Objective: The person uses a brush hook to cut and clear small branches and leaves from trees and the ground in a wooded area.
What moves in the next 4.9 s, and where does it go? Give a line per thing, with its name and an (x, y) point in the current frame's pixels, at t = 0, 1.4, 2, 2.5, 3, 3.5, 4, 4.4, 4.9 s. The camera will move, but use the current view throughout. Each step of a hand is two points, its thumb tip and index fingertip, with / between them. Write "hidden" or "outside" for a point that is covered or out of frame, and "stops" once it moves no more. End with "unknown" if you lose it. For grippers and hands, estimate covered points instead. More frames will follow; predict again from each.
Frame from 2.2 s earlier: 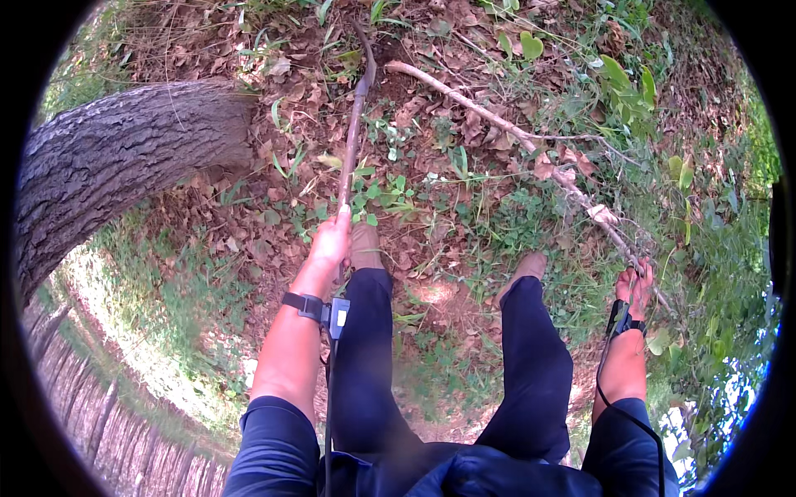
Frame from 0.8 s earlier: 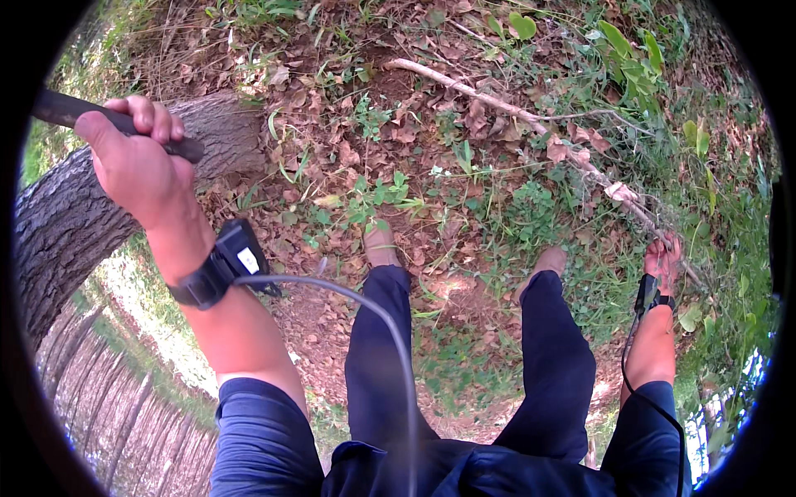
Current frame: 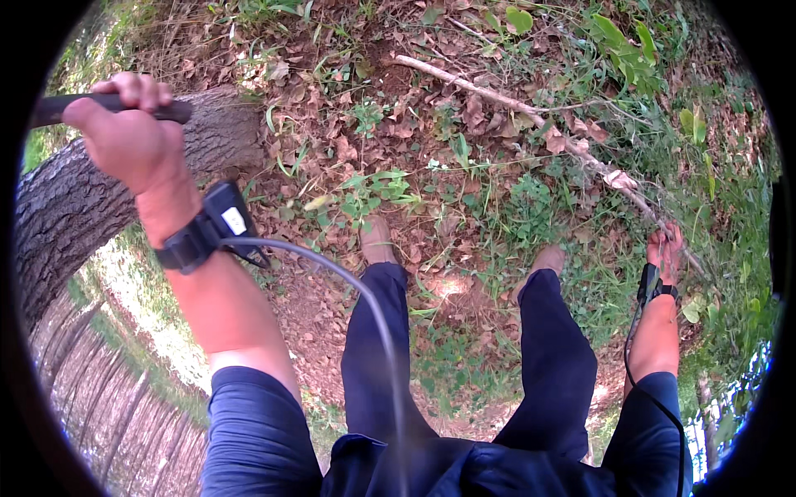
brush hook: (60, 109) (108, 89) (260, 94) (381, 149) (134, 94) outside (355, 116) outside (482, 88)
long pale leafy sapling: (551, 129) (561, 127) (554, 140) (565, 148) (594, 162) (601, 183) (655, 219) (656, 314) (645, 458)
broad-leaved green vine: (626, 52) (626, 52) (626, 52) (626, 52) (626, 52) (626, 52) (626, 52) (734, 255) hidden
left hand: (97, 125)/(143, 97) (172, 153)/(198, 159) (280, 215)/(292, 229) (393, 230)/(394, 247) (220, 209)/(237, 225) (235, 36)/(249, 64) (324, 230)/(312, 241) (256, 15)/(253, 44) (436, 257)/(421, 267)
right hand: (676, 224)/(673, 223) (686, 198)/(678, 195) (674, 218)/(666, 216) (675, 234)/(668, 231) (682, 259)/(676, 255) (683, 283)/(676, 276) (680, 305)/(676, 297) (689, 376)/(684, 373) (641, 490)/(637, 486)

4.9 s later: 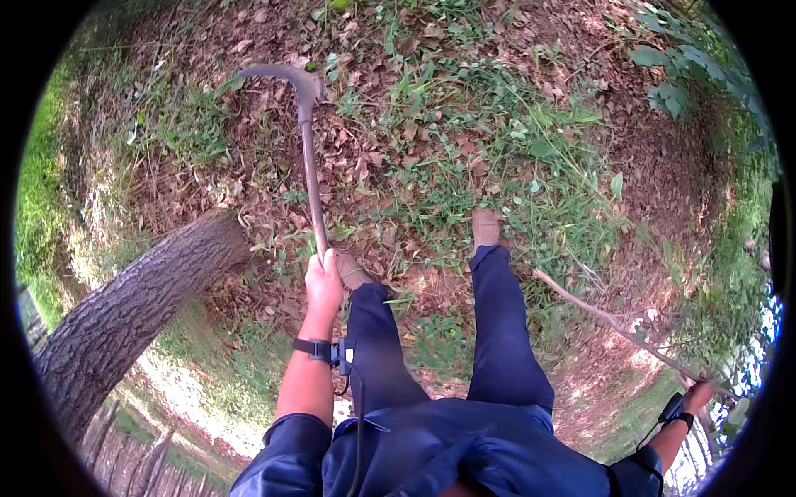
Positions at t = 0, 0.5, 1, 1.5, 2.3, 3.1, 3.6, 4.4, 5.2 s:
brush hook: (308, 155) (332, 160) (317, 211) (296, 249) (213, 344) (256, 360) (226, 342) (265, 390) (159, 343)
long pale leafy sapling: (628, 334) (595, 466) hidden outside outside outside (722, 137) (203, 213) (203, 213)
left hand: (329, 248)/(332, 259) (324, 276)/(322, 289) (322, 312)/(326, 328) (313, 325)/(319, 342) (280, 406)/(275, 398) (301, 422)/(299, 420) (278, 402)/(283, 407) (324, 455)/(312, 431) (240, 415)/(234, 402)
right hand: (709, 376)/(701, 375) (636, 451)/(641, 457) (681, 315)/(686, 313) (619, 327)/(619, 322) (660, 157)/(691, 108) (652, 107)/(648, 110) unknown

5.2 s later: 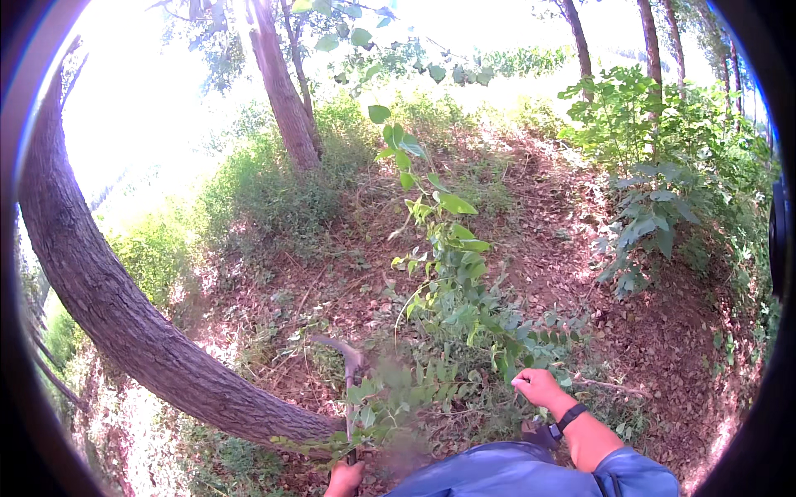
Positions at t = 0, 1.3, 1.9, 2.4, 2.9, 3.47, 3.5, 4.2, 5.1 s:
brush hook: (352, 398) (58, 326) (38, 305) hidden hidden (270, 335) (290, 346) (289, 393) (66, 270)
broad-leaved green vine: (458, 255) (434, 218) (428, 214) (430, 209) (398, 243) (385, 290) (373, 305) (359, 337) (342, 374)
dark forked branch: (398, 43) (398, 43) (398, 43) (398, 43) (398, 43) (297, 47) (312, 66) hidden (397, 343)
left hand: (366, 461)/(360, 460) (122, 377)/(132, 381) (89, 357)/(102, 356) (40, 338)/(53, 338) unknown
right hand: (513, 383)/(515, 383) (483, 372)/(477, 362) (502, 373)/(498, 367) (502, 365)/(499, 357) (501, 366)/(503, 368) (502, 375)/(505, 374) (502, 375)/(505, 376) (484, 384)/(489, 385) (486, 383)/(489, 386)

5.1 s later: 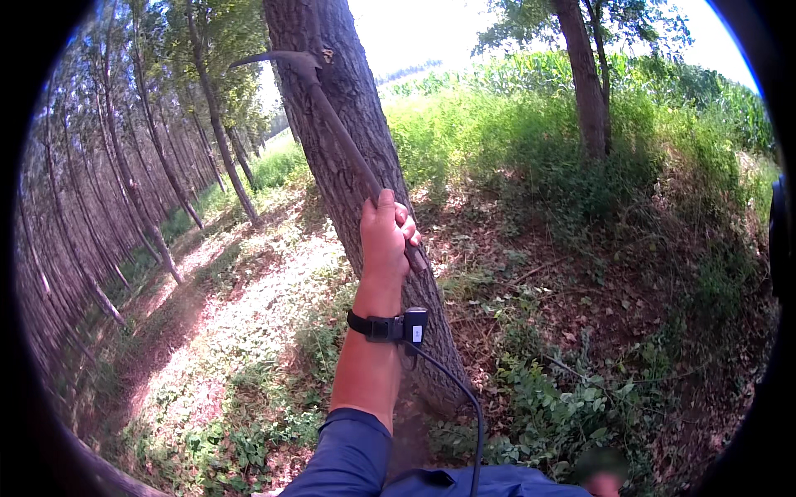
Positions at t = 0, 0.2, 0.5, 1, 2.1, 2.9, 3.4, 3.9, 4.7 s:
brush hook: (338, 130) (282, 132) (107, 211) (211, 158) (328, 118) (409, 156) (256, 189) (274, 312) (247, 431)
thin twig with round leaves: (317, 22) (317, 22) (317, 22) (317, 22) (317, 22) (317, 22) (317, 22) (317, 22) (401, 137)
left hand: (382, 190)/(391, 194) (321, 184)/(335, 183) (186, 170)/(207, 171) (285, 206)/(299, 218) (379, 197)/(380, 207) (422, 245)/(423, 254) (297, 284)/(303, 293) (314, 379)/(321, 388) (319, 482)/(335, 488)
right hand: (596, 465)/(593, 469) (596, 464)/(595, 466) (595, 460)/(596, 459) (612, 472)/(603, 484) (612, 468)/(603, 482) (608, 464)/(604, 470) (560, 287)/(574, 266) (454, 149)/(471, 117) (421, 172)/(419, 186)

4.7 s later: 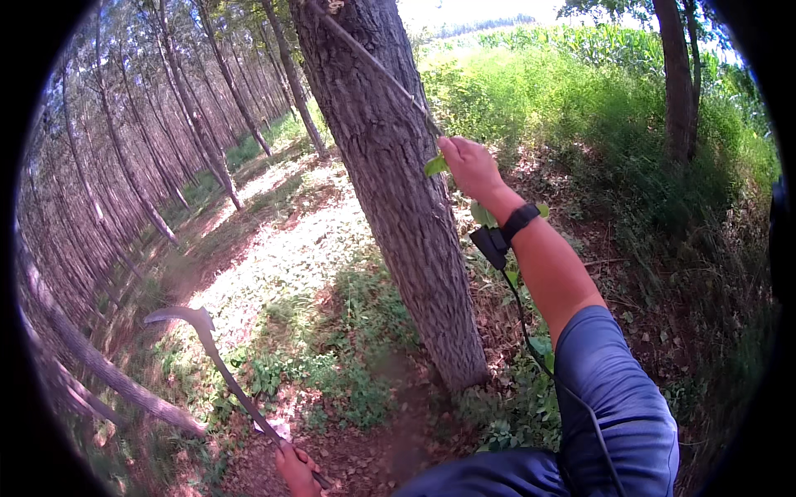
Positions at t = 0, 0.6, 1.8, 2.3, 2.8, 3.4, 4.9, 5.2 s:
brush hook: (230, 381) (339, 275) (478, 416) (568, 397) (581, 382) (435, 443) (602, 351) (683, 343)
dark forked branch: (607, 425) (607, 425) (607, 425) (607, 425) (607, 425) (607, 425) (635, 401) (648, 414)
thin twig with round leaves: (417, 106) (580, 475) (539, 474) (539, 474) (539, 474) (539, 474) hidden hidden
left hand: (279, 440)/(292, 449) (351, 353)/(354, 365) (422, 462)/(412, 461) (518, 440)/(512, 443) (554, 401)/(545, 408) (407, 460)/(395, 468) (575, 371)/(571, 378) (664, 351)/(661, 361)
right hand: (448, 148)/(449, 163) (581, 493)/outside outside outside outside outside (656, 465)/(650, 469) (701, 421)/(696, 423)

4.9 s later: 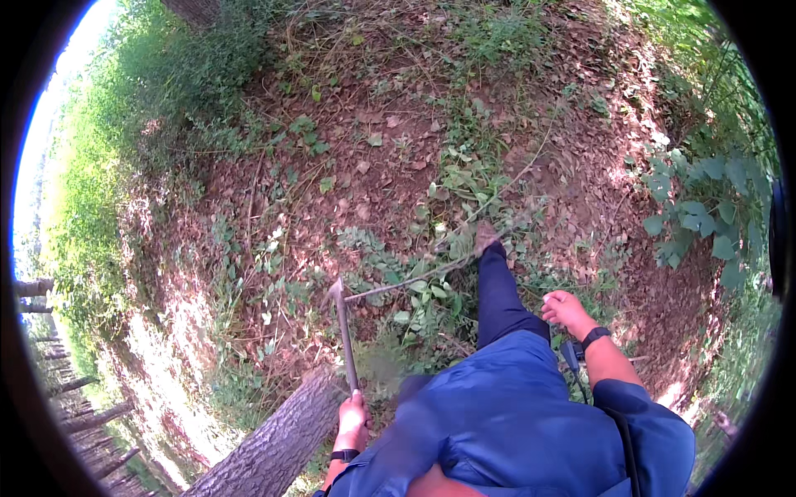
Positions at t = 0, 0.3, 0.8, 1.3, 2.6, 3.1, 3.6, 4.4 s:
brush hook: (345, 333) (395, 201) (374, 126) (362, 95) (585, 97) (458, 110) (513, 98) (485, 101)
dark forked branch: (435, 272) (463, 256) hidden hidden hidden (415, 218) stops
left hand: (358, 392)/(366, 403) (387, 276)/(397, 291) (341, 196)/(344, 217) (306, 165)/(307, 179) (394, 152)/(389, 161) (364, 190)/(362, 199) stops
right hand: (546, 297)/(544, 299) (542, 211)/(537, 214) (519, 167)/(516, 172) (315, 141)/(329, 162) (574, 113)/(566, 115) (448, 134)/(443, 142) (502, 121)/(496, 126) (480, 113)/(476, 121)

